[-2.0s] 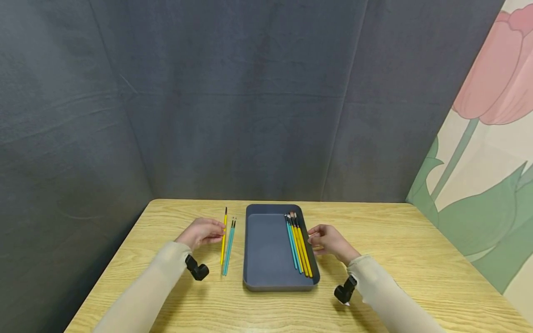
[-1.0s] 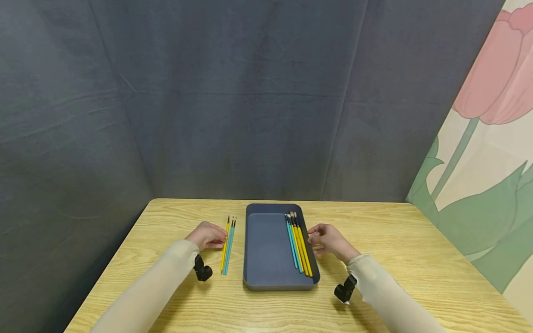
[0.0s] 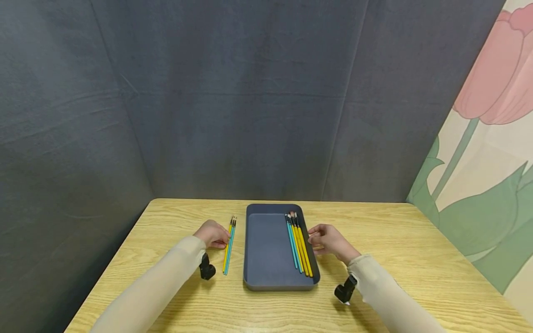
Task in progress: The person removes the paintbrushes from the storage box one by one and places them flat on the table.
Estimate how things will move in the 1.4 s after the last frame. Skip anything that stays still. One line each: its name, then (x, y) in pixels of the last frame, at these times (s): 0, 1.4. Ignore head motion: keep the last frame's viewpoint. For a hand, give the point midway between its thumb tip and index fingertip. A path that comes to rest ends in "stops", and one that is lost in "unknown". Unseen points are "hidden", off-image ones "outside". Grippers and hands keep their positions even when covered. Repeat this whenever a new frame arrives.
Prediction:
left hand: (236, 240) (242, 222)

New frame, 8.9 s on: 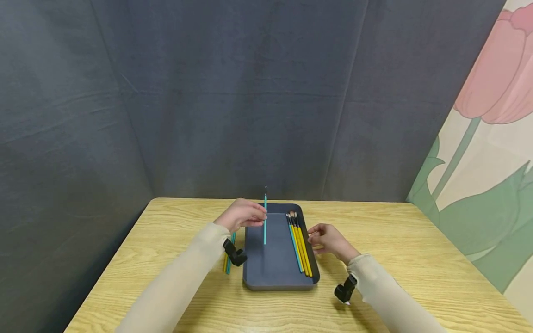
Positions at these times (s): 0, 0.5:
thin teal paintbrush: (266, 216) (239, 215)
left hand: (274, 215) (246, 213)

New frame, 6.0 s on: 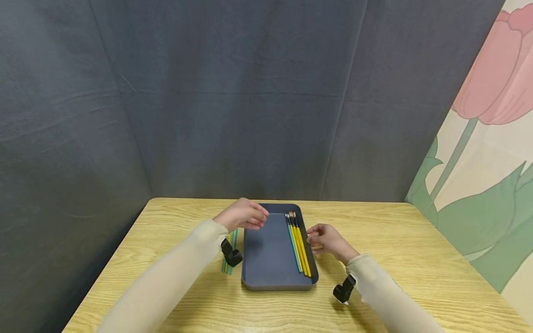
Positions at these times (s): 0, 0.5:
left hand: (274, 218) (292, 222)

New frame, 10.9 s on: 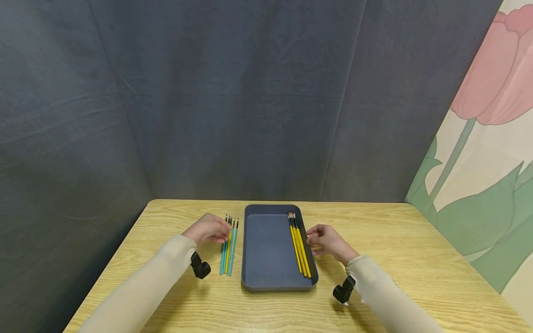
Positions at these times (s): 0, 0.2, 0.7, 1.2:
left hand: (237, 232) (242, 229) (264, 223) (290, 229)

